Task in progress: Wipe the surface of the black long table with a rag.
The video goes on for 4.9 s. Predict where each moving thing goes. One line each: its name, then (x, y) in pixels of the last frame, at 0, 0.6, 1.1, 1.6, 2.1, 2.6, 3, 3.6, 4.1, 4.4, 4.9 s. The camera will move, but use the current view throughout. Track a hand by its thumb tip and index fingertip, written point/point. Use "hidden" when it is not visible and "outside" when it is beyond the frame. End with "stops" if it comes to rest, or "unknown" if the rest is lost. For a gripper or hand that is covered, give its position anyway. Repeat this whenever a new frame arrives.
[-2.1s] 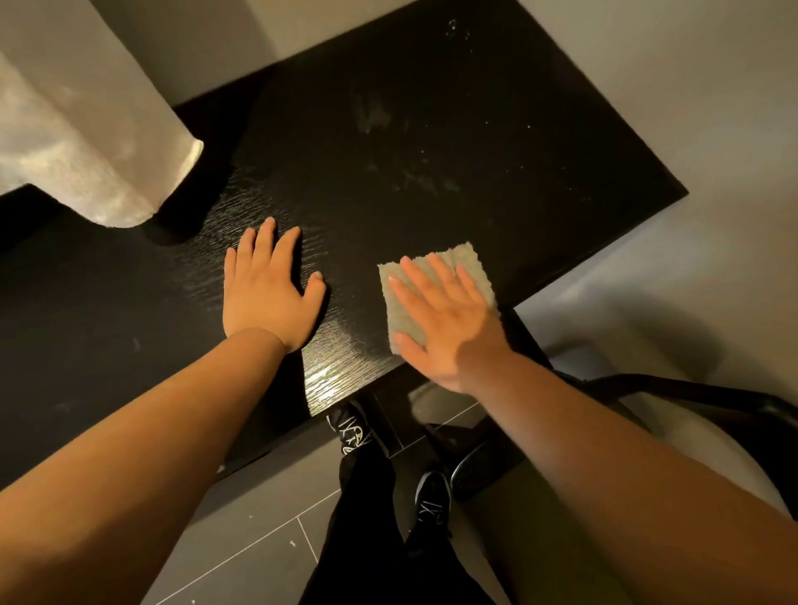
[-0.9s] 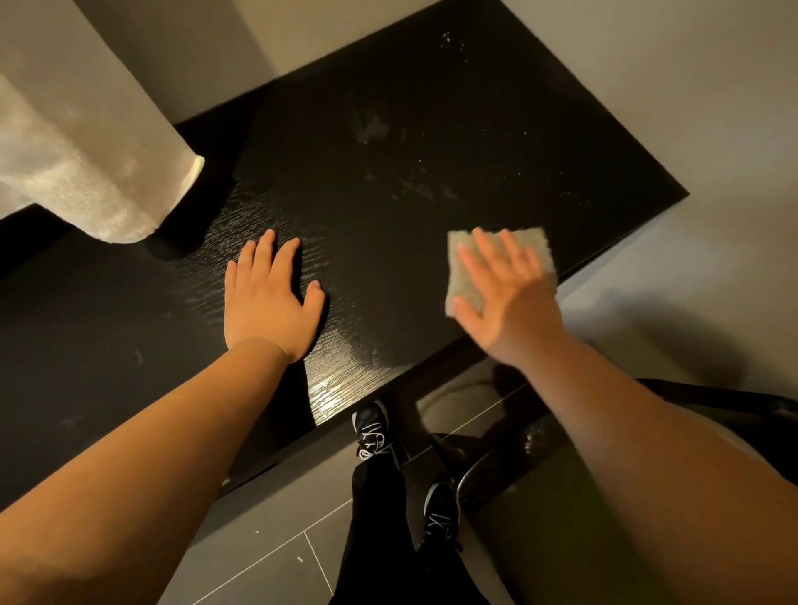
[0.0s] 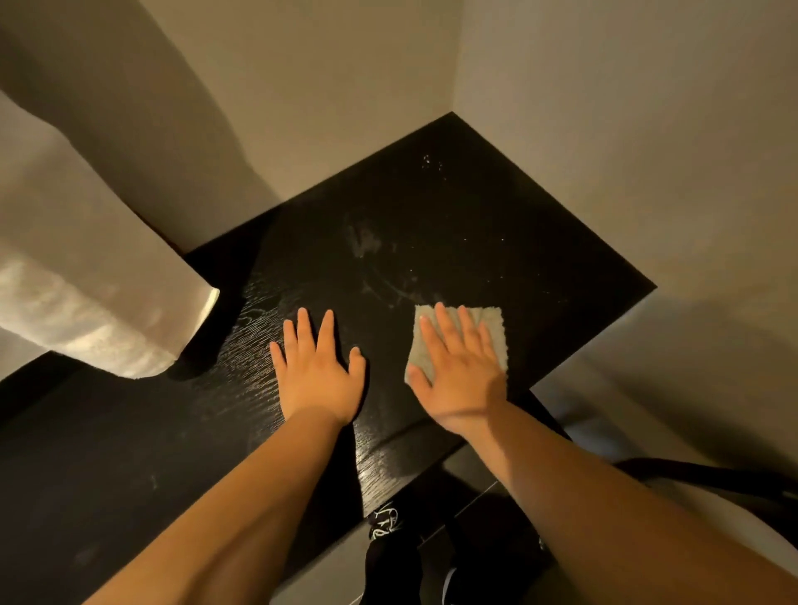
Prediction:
grey rag: (458, 343) (433, 329) (411, 327) (414, 311) (395, 305) (399, 284) (421, 260) (409, 261) (413, 235) (371, 257) (359, 249)
left hand: (353, 346)/(323, 310) (354, 346)/(324, 311) (354, 344)/(325, 308) (355, 345)/(325, 309) (354, 345)/(325, 309) (354, 345)/(326, 309) (354, 344)/(325, 308) (326, 305)/(306, 281) (319, 277)/(307, 247) stops
right hand: (414, 365)/(428, 317) (393, 358)/(395, 312) (375, 360)/(370, 314) (379, 336)/(375, 292) (365, 330)/(355, 292) (367, 309)/(361, 270) (385, 278)/(388, 240) (373, 277)/(378, 239) (380, 251)/(386, 215) (341, 282)/(334, 246) (328, 272)/(319, 247)

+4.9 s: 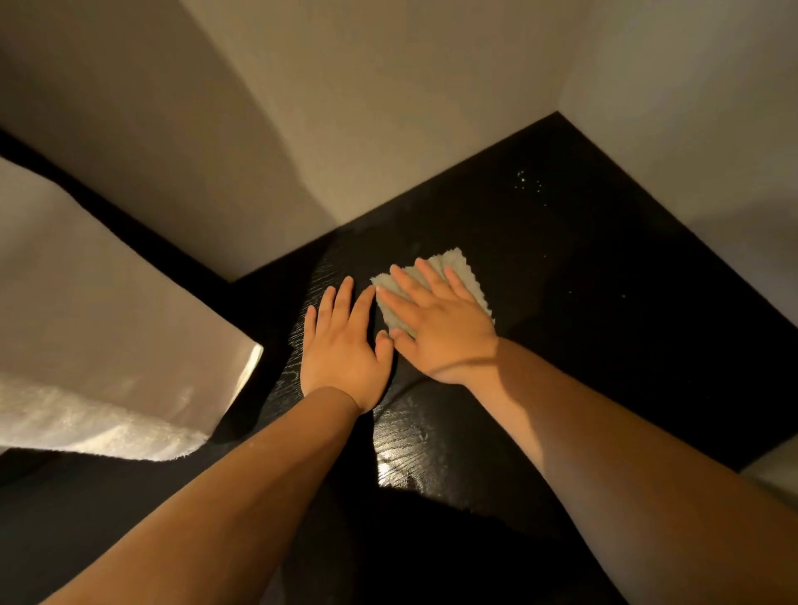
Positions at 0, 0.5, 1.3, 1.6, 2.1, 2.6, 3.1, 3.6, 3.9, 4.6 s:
grey rag: (431, 297) (436, 278) (423, 224) (419, 226) (457, 213) (459, 259) (477, 332) (524, 368) (602, 370) (735, 415)
left hand: (381, 327)/(368, 284) (382, 328)/(366, 284) (383, 329)/(361, 281) (382, 330)/(361, 282) (384, 328)/(361, 281) (384, 327)/(361, 282) (385, 326)/(360, 283) (383, 327)/(359, 283) (384, 328)/(362, 284) (591, 400)/(580, 339)
right hand: (393, 327)/(381, 288) (397, 306)/(391, 260) (380, 235)/(384, 198) (384, 241)/(374, 207) (420, 234)/(415, 192) (425, 285)/(415, 239) (449, 368)/(432, 314) (479, 401)/(475, 343) (544, 392)/(556, 332) (669, 424)/(688, 362)

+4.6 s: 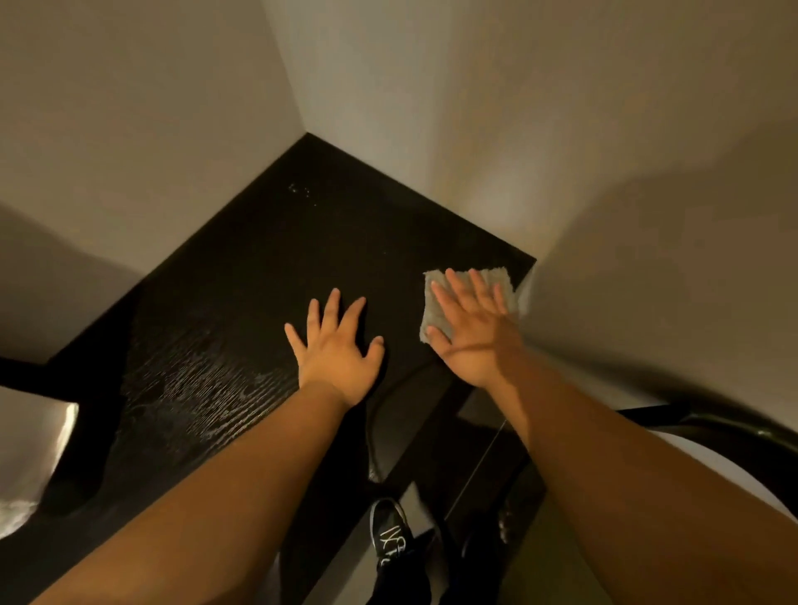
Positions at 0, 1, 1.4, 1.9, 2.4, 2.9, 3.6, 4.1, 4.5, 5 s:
grey rag: (468, 306) (490, 267) (484, 279) (459, 278) (453, 274) (437, 274) (442, 235) (441, 231) (433, 233) (419, 229)
left hand: (378, 334)/(361, 295) (377, 318)/(342, 285) (377, 319)/(343, 285) (377, 319)/(343, 285) (378, 319)/(344, 285) (377, 318)/(343, 284) (379, 320)/(344, 283) (358, 299)/(334, 274) (321, 268)/(289, 241) (322, 267)/(291, 241)
right hand: (430, 328)/(436, 282) (457, 288)/(454, 244) (449, 300)/(449, 254) (437, 306)/(423, 261) (427, 305)/(417, 256) (404, 301)/(400, 253) (410, 250)/(424, 207) (407, 247)/(421, 206) (394, 247)/(424, 209) (393, 236)/(395, 206)

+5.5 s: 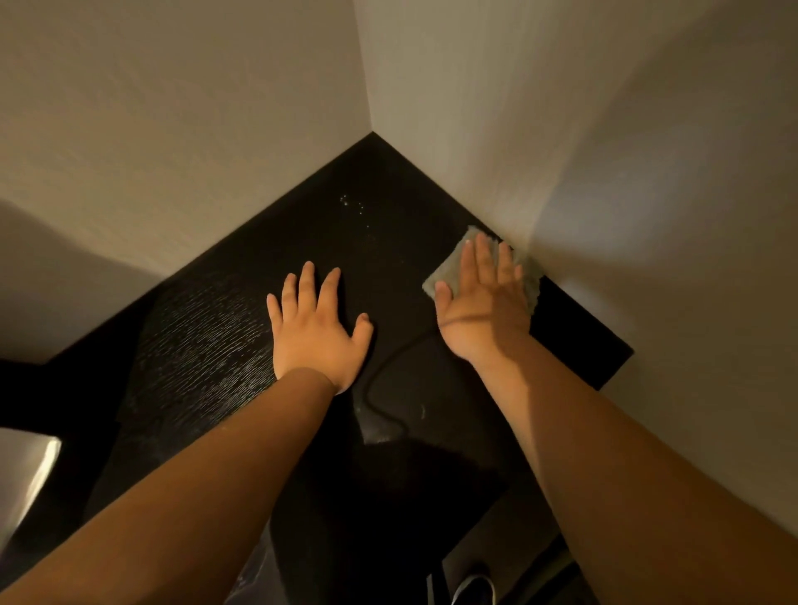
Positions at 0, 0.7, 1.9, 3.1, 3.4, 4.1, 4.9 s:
grey rag: (483, 277) (450, 247) (427, 244) (399, 192) (383, 217) (378, 172) (351, 194)
left hand: (364, 310)/(333, 267) (363, 311)/(333, 268) (317, 268)/(284, 232) stops
right hand: (443, 284)/(475, 241) (410, 255)/(434, 213) (398, 269)/(404, 220) (366, 200)/(393, 159) (351, 232)/(369, 183) (346, 184)/(368, 144) (323, 212)/(321, 168)

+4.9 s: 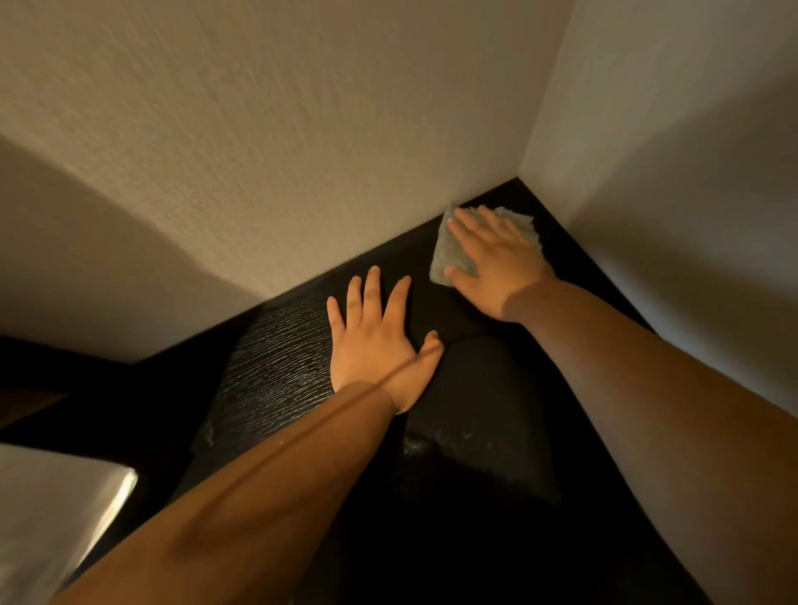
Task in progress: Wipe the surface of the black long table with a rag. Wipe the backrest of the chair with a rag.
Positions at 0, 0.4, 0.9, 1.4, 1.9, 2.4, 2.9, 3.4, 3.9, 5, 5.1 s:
grey rag: (484, 247) (448, 265) (478, 244) (536, 274) (580, 358) (586, 473) (660, 586) outside outside outside outside
left hand: (433, 329)/(404, 273) (432, 328)/(382, 270) (433, 327)/(382, 270) (433, 326)/(383, 271) (432, 325)/(384, 271) (438, 377)/(423, 319) (543, 579)/(535, 487) (592, 580)/(587, 489) (592, 582)/(587, 489) outside outside
right hand: (448, 261)/(455, 210) (421, 280)/(405, 236) (447, 262)/(435, 218) (496, 285)/(501, 237) (537, 378)/(538, 318) (536, 508)/(537, 418) outside/(599, 515) outside/(676, 536) outside/(692, 558) outside outside

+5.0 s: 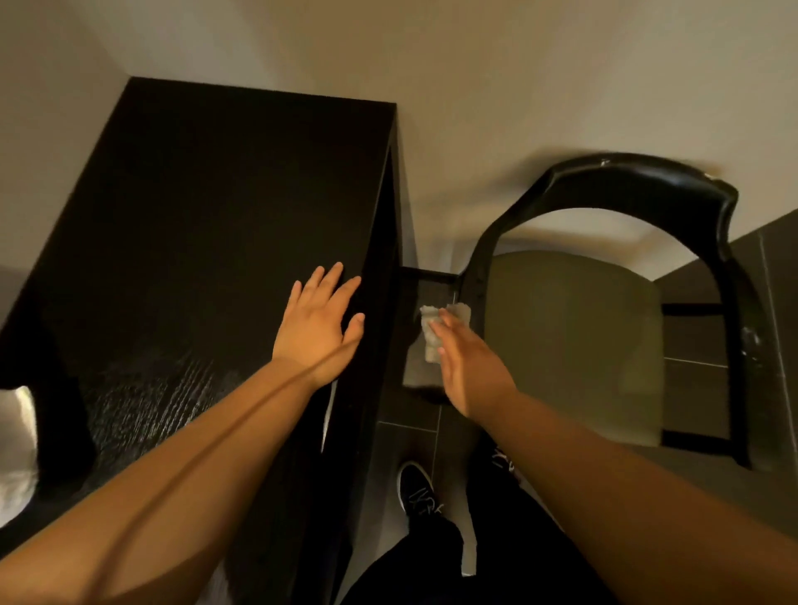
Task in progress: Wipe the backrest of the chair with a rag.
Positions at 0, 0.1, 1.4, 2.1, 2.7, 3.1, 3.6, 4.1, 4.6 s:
grey rag: (444, 331) (459, 354) (465, 383) (464, 365) (469, 335) (462, 349) (467, 342) (470, 345) (472, 333)
left hand: (358, 313)/(356, 276) (365, 304)/(363, 266) (390, 325)/(380, 294) (387, 317)/(377, 300) (386, 306)/(378, 277) (386, 307)/(379, 296) stops
right hand: (441, 347)/(433, 315) (459, 384)/(449, 344) (429, 422)/(445, 373) (437, 397)/(444, 353) (436, 359)/(449, 318) (450, 373)/(448, 341) (453, 360)/(471, 326) (462, 352)/(491, 329) (460, 332)/(478, 325)

